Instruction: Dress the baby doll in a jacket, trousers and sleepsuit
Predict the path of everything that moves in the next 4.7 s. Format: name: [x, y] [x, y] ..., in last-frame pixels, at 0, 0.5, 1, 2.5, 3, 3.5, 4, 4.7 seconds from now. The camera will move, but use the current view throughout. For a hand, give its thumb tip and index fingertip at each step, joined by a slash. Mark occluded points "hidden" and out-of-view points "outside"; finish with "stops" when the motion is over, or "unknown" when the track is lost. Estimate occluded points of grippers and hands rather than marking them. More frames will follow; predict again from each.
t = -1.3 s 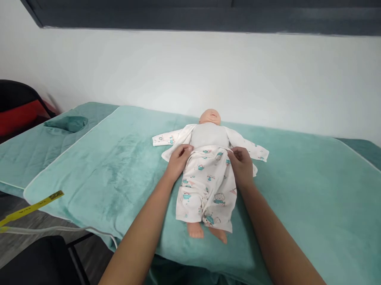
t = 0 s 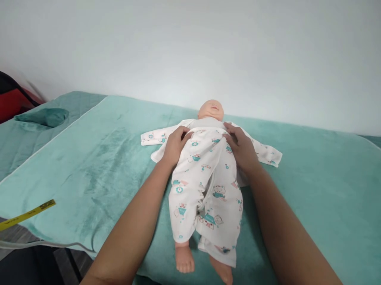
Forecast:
white printed baby trousers: [207, 182] [210, 177] [208, 179] [211, 186] [207, 186] [200, 188] [201, 186] [201, 180]
left hand: [191, 133]/[190, 136] [190, 130]/[188, 132] [184, 154]/[186, 149] [188, 156]/[183, 150] [185, 147]/[175, 146] [182, 145]/[175, 149] [185, 146]/[186, 140] unknown
right hand: [224, 136]/[223, 136] [224, 126]/[225, 130] [231, 153]/[230, 151] [238, 153]/[238, 153] [239, 154]/[242, 157] [229, 162]/[230, 168] [226, 158]/[225, 159] [226, 170]/[221, 159]

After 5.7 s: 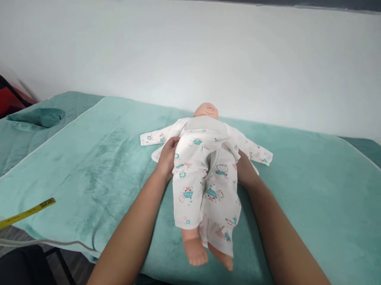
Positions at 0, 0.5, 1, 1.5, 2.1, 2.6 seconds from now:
baby doll: [205, 123] [205, 124] [205, 114] stops
left hand: [188, 147]/[185, 141] [181, 143]/[181, 143] [185, 140]/[188, 136] [183, 131]/[183, 136] [189, 129]/[189, 132] [184, 126]/[186, 124]
right hand: [218, 158]/[218, 153] [223, 156]/[224, 151] [227, 153]/[226, 146] [228, 134]/[228, 139] [216, 128]/[219, 133] [218, 123]/[221, 127]

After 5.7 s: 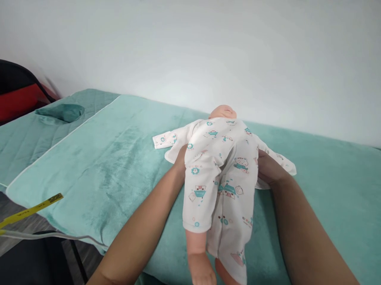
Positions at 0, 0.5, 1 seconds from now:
white printed baby trousers: [221, 178] [224, 179] [230, 178]
left hand: [202, 150]/[200, 149] [212, 146]/[210, 150] [211, 151]/[211, 147]
right hand: [239, 160]/[237, 155] [236, 151]/[234, 143] [236, 153]/[232, 145]

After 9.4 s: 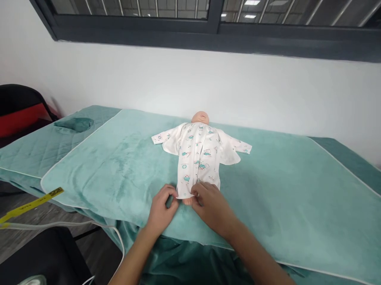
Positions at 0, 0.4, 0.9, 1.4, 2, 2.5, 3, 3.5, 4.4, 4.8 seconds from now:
left hand: [174, 199]/[178, 201] [183, 209]/[186, 197] [181, 200]/[184, 190] [197, 207]/[201, 194] [202, 207]/[207, 206] [189, 178]/[193, 179] [191, 123]/[192, 125] [190, 123]/[188, 126] [185, 126]/[188, 125] [190, 135]/[183, 141]
right hand: [197, 199]/[193, 200] [202, 206]/[197, 206] [206, 209]/[199, 197] [211, 201]/[209, 200] [214, 208]/[211, 211] [217, 176]/[216, 180] [201, 125]/[203, 125] [205, 125]/[208, 128] [189, 140]/[188, 131] [203, 142]/[202, 139]

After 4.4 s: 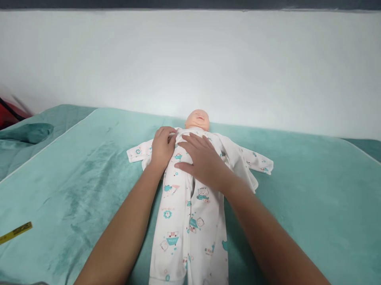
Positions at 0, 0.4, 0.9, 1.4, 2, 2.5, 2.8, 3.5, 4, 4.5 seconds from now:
white printed baby jacket: [239, 162] [239, 162] [239, 162] [239, 162] [239, 162] [239, 162] [239, 162] [239, 162] [235, 164] [225, 161]
left hand: [174, 136]/[177, 134] [179, 154]/[169, 162] [172, 150]/[166, 160] [175, 152]/[167, 161] [175, 152]/[167, 161] [173, 151]/[167, 161] [174, 151]/[167, 161] [169, 155]/[171, 155] [150, 171]/[146, 166] [167, 179]/[167, 180]
right hand: [178, 163]/[176, 148] [200, 168]/[197, 164] [183, 179]/[191, 186] [188, 186]/[201, 192] [190, 191]/[199, 194] outside/[171, 279] outside [192, 283]/outside [241, 174]/[245, 168] [230, 169]/[243, 174]

